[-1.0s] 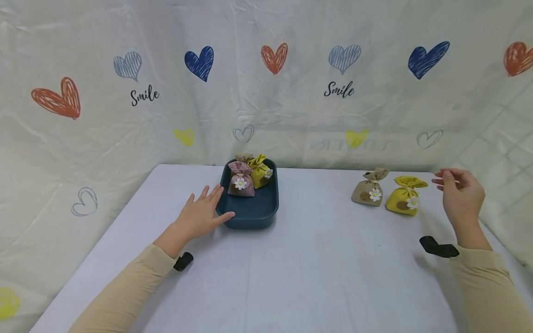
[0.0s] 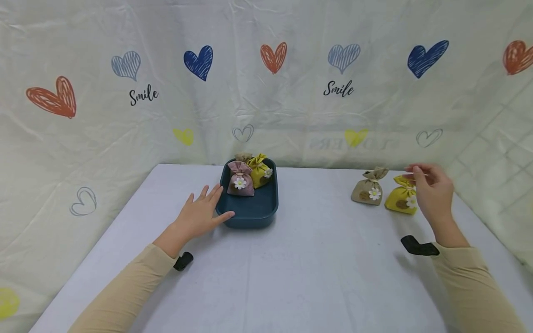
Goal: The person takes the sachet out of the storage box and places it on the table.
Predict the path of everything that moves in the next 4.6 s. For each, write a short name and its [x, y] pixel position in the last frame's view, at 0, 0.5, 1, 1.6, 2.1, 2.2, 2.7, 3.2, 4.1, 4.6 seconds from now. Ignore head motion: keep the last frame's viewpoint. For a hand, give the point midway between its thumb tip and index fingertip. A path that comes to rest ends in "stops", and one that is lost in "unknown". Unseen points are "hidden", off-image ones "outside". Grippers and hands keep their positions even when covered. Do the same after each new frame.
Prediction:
right hand: [420, 167] [387, 171] [348, 172] [317, 172] [289, 179] [283, 180] [268, 180] [263, 171] [256, 166] [254, 168]

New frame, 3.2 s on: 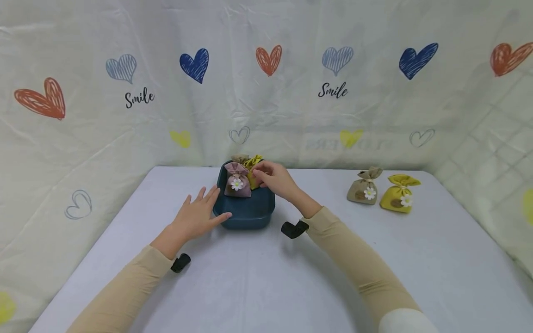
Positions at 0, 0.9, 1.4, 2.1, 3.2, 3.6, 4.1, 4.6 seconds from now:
pink sachet with white flower: [238, 182] [238, 182] [238, 181] [237, 183] [243, 180] [243, 178] [246, 177] [252, 175]
right hand: [259, 172] [253, 167] [251, 169] [251, 172] [251, 163] [251, 160] [256, 159] [263, 157]

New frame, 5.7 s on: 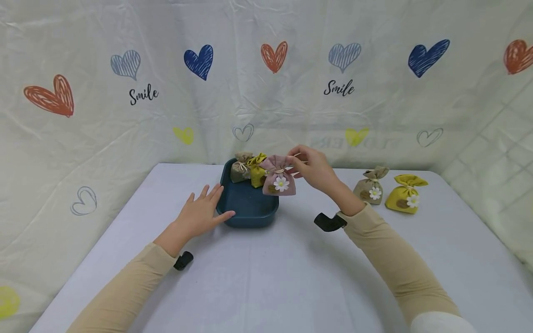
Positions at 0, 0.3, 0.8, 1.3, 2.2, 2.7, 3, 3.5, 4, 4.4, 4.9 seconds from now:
pink sachet with white flower: [279, 179] [285, 181] [297, 183] [309, 186] [333, 190] [342, 189] [348, 192] [365, 190] [379, 190] [394, 190] [412, 192]
right hand: [294, 160] [301, 162] [315, 164] [327, 167] [353, 171] [365, 172] [371, 174] [390, 172] [408, 172] [423, 172] [446, 173]

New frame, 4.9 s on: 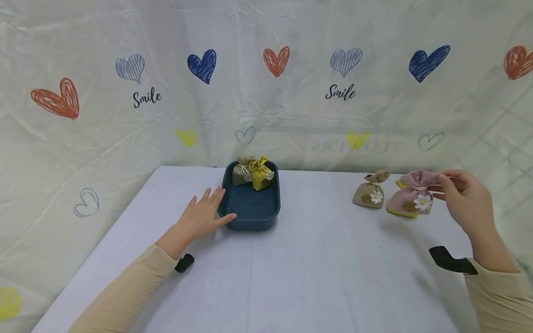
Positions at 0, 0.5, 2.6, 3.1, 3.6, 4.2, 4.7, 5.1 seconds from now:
pink sachet with white flower: [413, 195] [428, 197] hidden hidden [451, 206] stops
right hand: [447, 177] [465, 176] unknown

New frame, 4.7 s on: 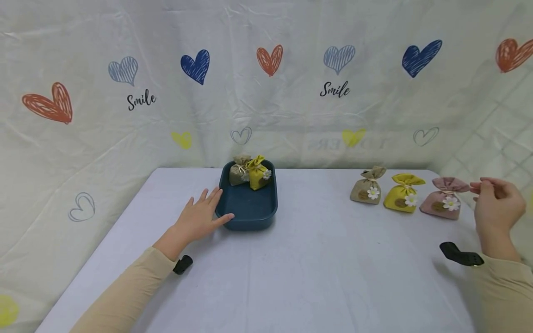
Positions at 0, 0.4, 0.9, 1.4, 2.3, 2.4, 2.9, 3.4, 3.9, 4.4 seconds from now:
right hand: [497, 179] [478, 172] [442, 161] [403, 160] [343, 162] [338, 162] [312, 163] [296, 158] [288, 153] [273, 153]

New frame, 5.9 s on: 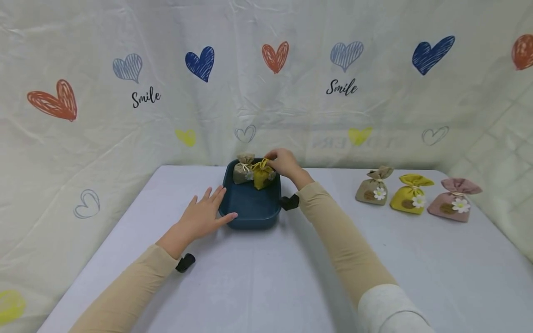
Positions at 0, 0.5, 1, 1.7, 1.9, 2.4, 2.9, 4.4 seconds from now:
yellow sachet with white flower: [263, 175] [262, 177] [262, 169] [263, 167] [264, 167] [269, 169] [280, 173] [314, 189]
right hand: [272, 160] [270, 159] [270, 150] [272, 148] [272, 149] [279, 148] [292, 151] [327, 167]

